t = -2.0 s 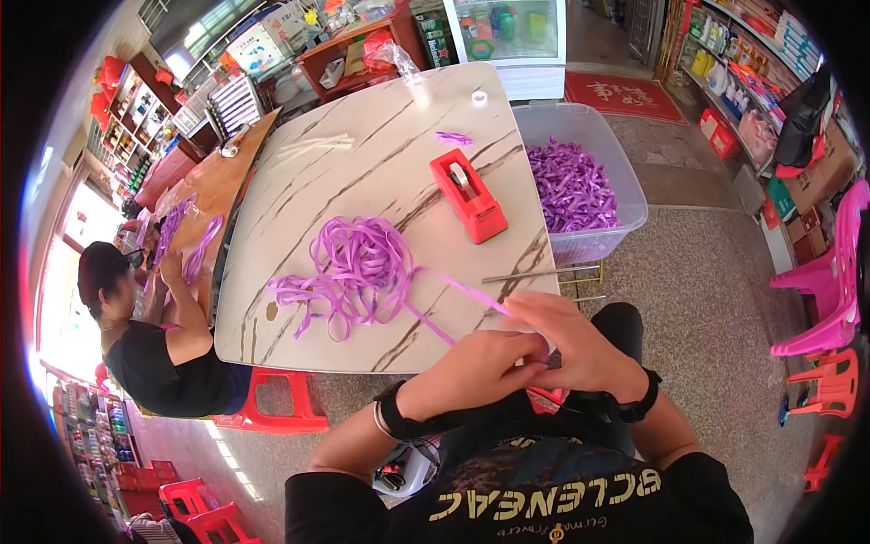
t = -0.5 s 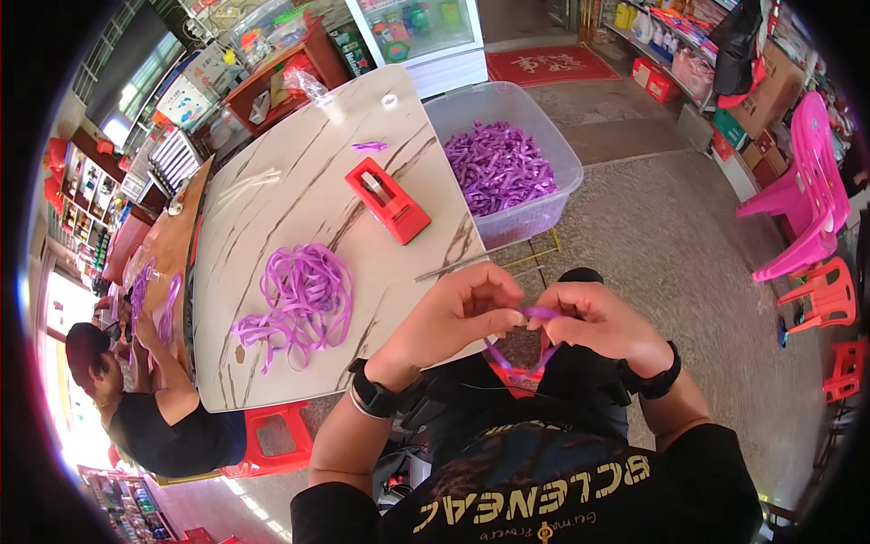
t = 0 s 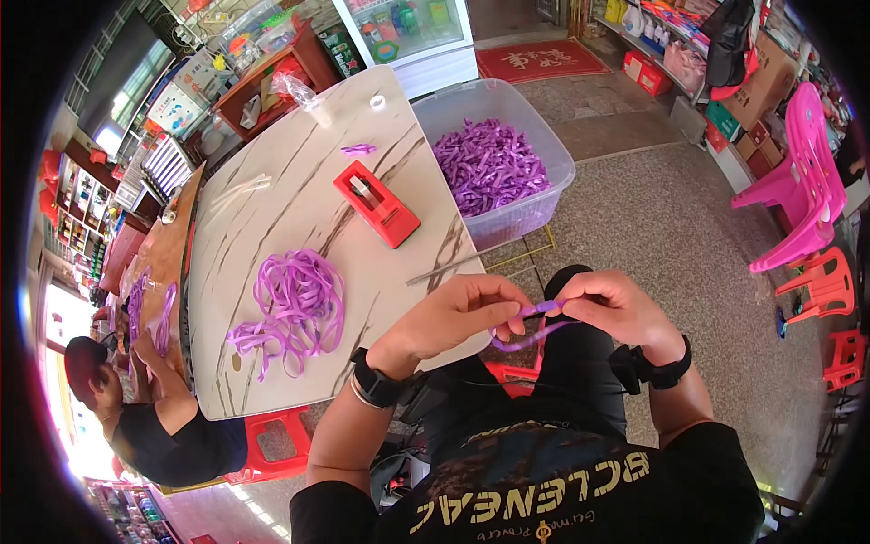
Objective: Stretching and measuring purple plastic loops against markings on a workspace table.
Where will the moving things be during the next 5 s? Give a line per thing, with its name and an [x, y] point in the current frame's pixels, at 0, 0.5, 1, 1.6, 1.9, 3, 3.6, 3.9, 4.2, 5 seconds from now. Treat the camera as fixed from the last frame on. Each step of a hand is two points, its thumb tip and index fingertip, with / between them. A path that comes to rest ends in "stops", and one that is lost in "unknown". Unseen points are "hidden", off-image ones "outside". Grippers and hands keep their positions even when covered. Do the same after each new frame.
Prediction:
purple plastic ribbon loop: [541, 309] [544, 306] [552, 300] [556, 294] [563, 295] [562, 290] [579, 298] [587, 298] [575, 310] [509, 250]
left hand: [514, 308]/[528, 314] [514, 323]/[534, 308] [532, 307]/[535, 299] [546, 306]/[556, 286] [535, 303]/[535, 318] [421, 282]/[425, 309] [536, 296]/[548, 276] [572, 302]/[572, 299] [568, 310]/[567, 323] [492, 244]/[491, 239]
right hand: [565, 310]/[558, 311] [570, 303]/[565, 304] [571, 300]/[564, 310] [573, 292]/[567, 309] [588, 290]/[581, 307] [685, 254]/[679, 275] [625, 266]/[618, 287] [598, 292]/[596, 305] [590, 310]/[589, 310] [517, 259]/[509, 264]

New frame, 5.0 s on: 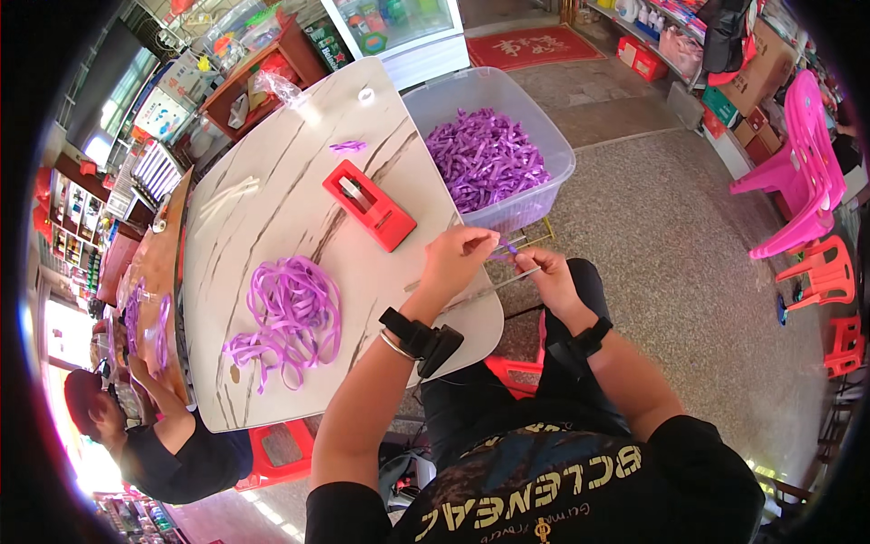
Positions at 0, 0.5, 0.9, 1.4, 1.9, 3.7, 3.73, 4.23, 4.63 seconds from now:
purple plastic ribbon loop: [510, 249] [510, 266] [519, 288] [536, 339] [539, 337] [479, 198] [479, 199] [496, 246] [508, 274]
right hand: [518, 257]/[510, 263] [510, 267]/[502, 269] [546, 339]/[537, 339] [569, 441]/[566, 437] [575, 445]/[572, 439] [457, 114]/[435, 122] [456, 121]/[436, 129] [479, 204]/[479, 214] [524, 283]/[525, 292]

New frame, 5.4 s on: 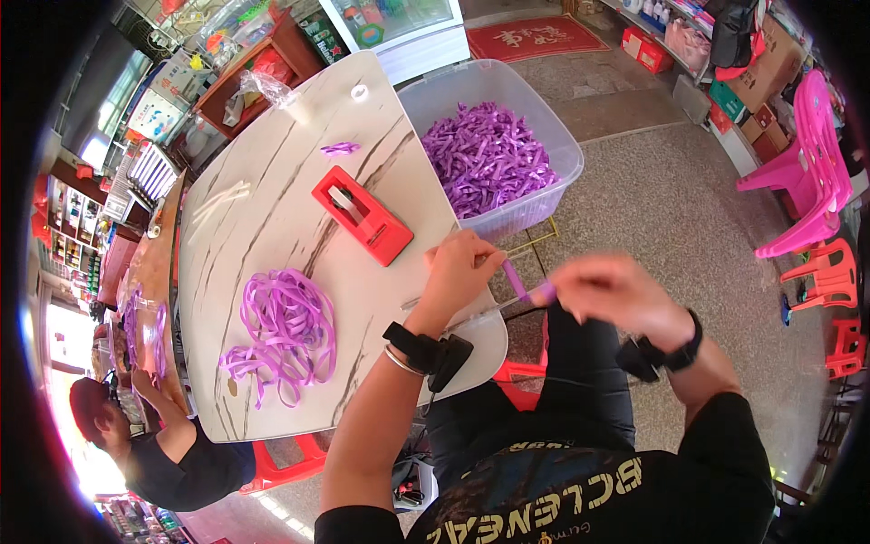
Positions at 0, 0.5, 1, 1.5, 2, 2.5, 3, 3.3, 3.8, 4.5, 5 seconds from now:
purple plastic ribbon loop: [518, 282] [504, 255] [516, 279] stops
left hand: [501, 260]/[492, 262] [487, 248]/[478, 256] [504, 259]/[497, 256] [507, 258]/[496, 260] [506, 258]/[495, 261] [504, 319]/[528, 327] [473, 298]/[529, 300] [472, 299]/[528, 304] [469, 298]/[529, 302] [469, 299]/[516, 316] [470, 297]/[530, 298]
right hand: [559, 300]/[539, 296] [489, 206]/[479, 217] [514, 272]/[508, 279] [527, 298]/[526, 304] [528, 299]/[523, 300] [528, 298]/[524, 305] [554, 261]/[549, 286] [422, 208]/[424, 206] [357, 215]/[368, 216] [404, 245]/[414, 240] [456, 245]/[465, 244]

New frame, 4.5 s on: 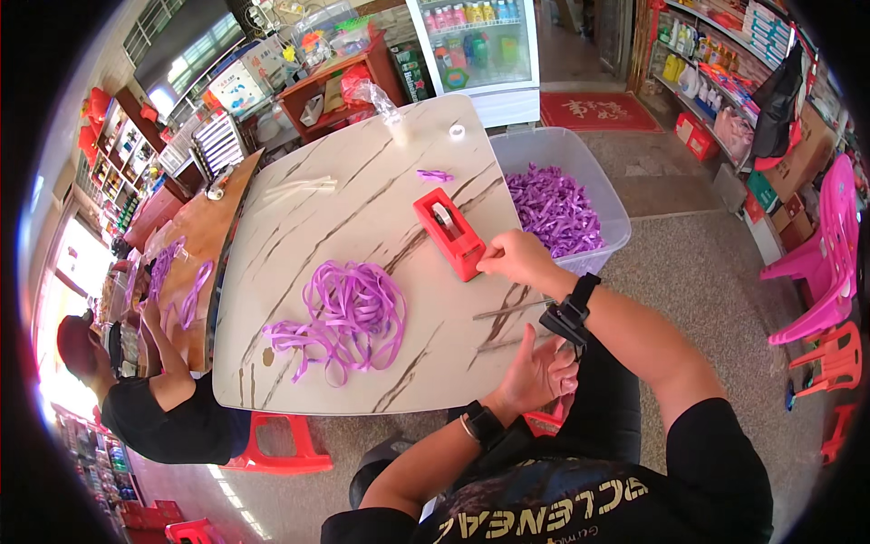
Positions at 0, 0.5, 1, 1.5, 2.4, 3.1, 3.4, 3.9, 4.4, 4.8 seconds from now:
left hand: [529, 323]/[566, 341] [530, 321]/[579, 329] stops
right hand: [481, 269]/[489, 267] [527, 276]/[533, 278] [569, 315]/[573, 309] [570, 314]/[582, 300] [559, 309]/[544, 312] [571, 304]/[568, 312] [582, 296]/[569, 311] [565, 311]/[562, 317] [552, 314]/[544, 318] [561, 311]/[549, 320]

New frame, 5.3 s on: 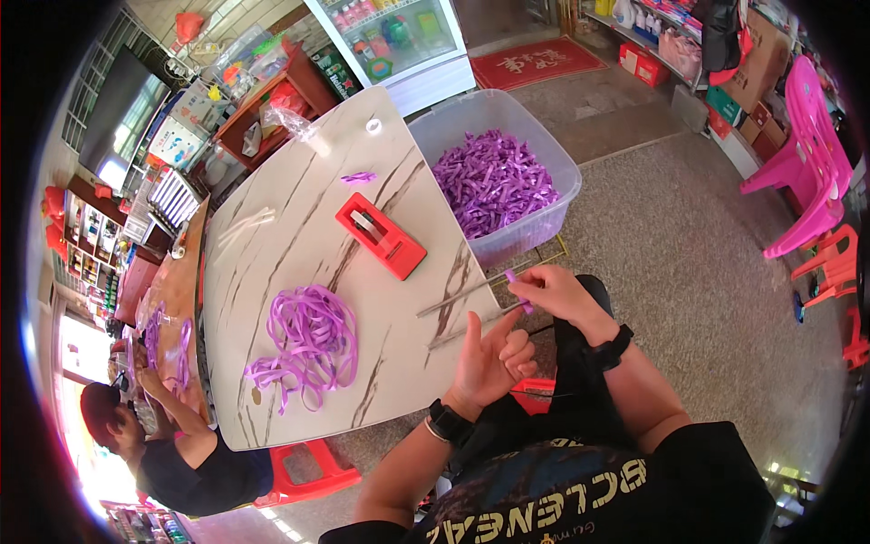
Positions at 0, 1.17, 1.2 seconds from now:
left hand: [469, 311]/[529, 308] [484, 339]/[530, 337] [482, 343]/[527, 339]
right hand: [512, 289]/[520, 287] [522, 265]/[513, 279] [528, 262]/[521, 276]

